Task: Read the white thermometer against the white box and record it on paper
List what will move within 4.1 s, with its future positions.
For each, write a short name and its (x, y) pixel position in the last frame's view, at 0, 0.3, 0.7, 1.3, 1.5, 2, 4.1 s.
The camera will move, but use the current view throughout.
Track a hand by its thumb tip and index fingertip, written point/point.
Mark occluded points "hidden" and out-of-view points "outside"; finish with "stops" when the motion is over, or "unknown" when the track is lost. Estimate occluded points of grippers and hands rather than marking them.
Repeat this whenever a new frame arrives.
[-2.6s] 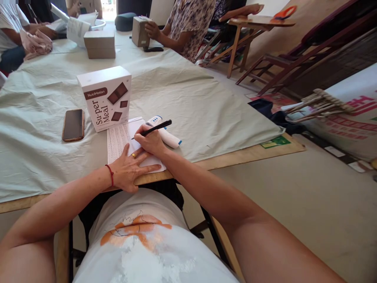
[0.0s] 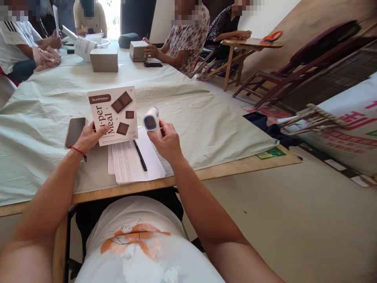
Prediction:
white and blue infrared thermometer: (153, 125) (131, 142) (132, 144) (131, 144) (131, 144) (137, 139) (161, 142)
right hand: (147, 132)/(150, 126) (123, 143)/(128, 147) (123, 144)/(129, 152) (123, 145)/(127, 150) (122, 144)/(126, 149) (129, 143)/(128, 143) (140, 147)/(135, 151)

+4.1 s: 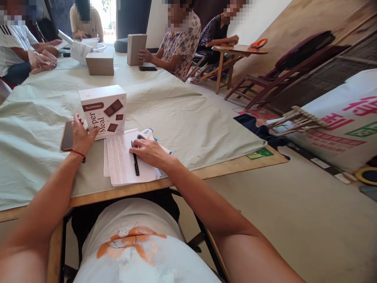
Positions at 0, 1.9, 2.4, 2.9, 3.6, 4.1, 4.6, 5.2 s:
black pen: (135, 159) hidden (145, 142) stops

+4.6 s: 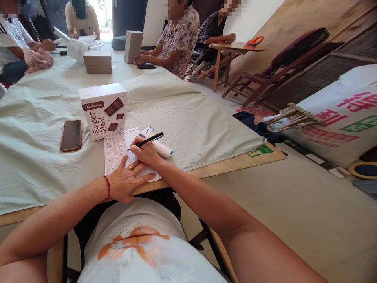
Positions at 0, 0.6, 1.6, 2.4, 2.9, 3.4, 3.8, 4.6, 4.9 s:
white and blue infrared thermometer: (158, 145) (158, 145) (158, 145) (151, 134) (139, 126) (131, 135) stops
black pen: (146, 141) (147, 141) (147, 141) (135, 157) stops
left hand: (131, 197)/(154, 175) (130, 196)/(153, 175) (131, 197)/(153, 176) (99, 121)/(78, 110) (102, 125)/(90, 114) (103, 124)/(97, 120) stops
right hand: (132, 147)/(134, 148) (133, 147)/(135, 147) (133, 145)/(130, 145) (146, 142)/(152, 129) (132, 131)/(132, 129) (125, 137)/(129, 142) (121, 136)/(126, 144) stops

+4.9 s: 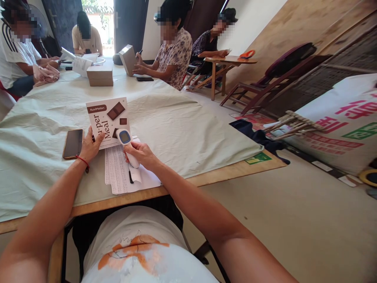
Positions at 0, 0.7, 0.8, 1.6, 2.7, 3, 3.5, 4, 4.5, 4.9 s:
white and blue infrared thermometer: (127, 145) (150, 133) (149, 134) (152, 130) (153, 144) stops
black pen: (130, 173) (130, 173) (130, 173) (116, 153) (115, 171) (115, 177) (121, 174) (147, 146) stops
left hand: (104, 133)/(100, 129) (104, 137)/(88, 123) (103, 136)/(83, 121) (136, 177)/(142, 165) (117, 166)/(125, 167) (116, 163)/(120, 161) (122, 167)/(122, 163) (148, 209)/(157, 185) (137, 216)/(156, 190) (143, 215)/(157, 188)
right hand: (121, 147)/(126, 152) (144, 136)/(146, 139) (144, 136)/(147, 139) (146, 139)/(151, 132) (127, 155)/(120, 152) (125, 161)/(120, 161) (124, 161)/(122, 162) (132, 145)/(131, 149) (134, 151)/(134, 151) (132, 154)/(134, 154)

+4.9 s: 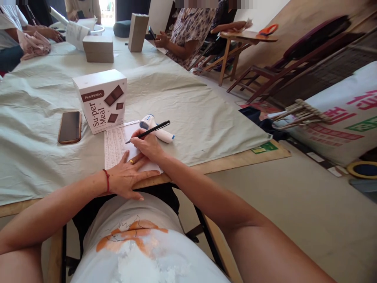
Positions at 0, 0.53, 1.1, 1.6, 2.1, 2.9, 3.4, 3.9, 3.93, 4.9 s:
left hand: (141, 200)/(156, 174) (128, 172)/(121, 165) (124, 170)/(120, 165) stops

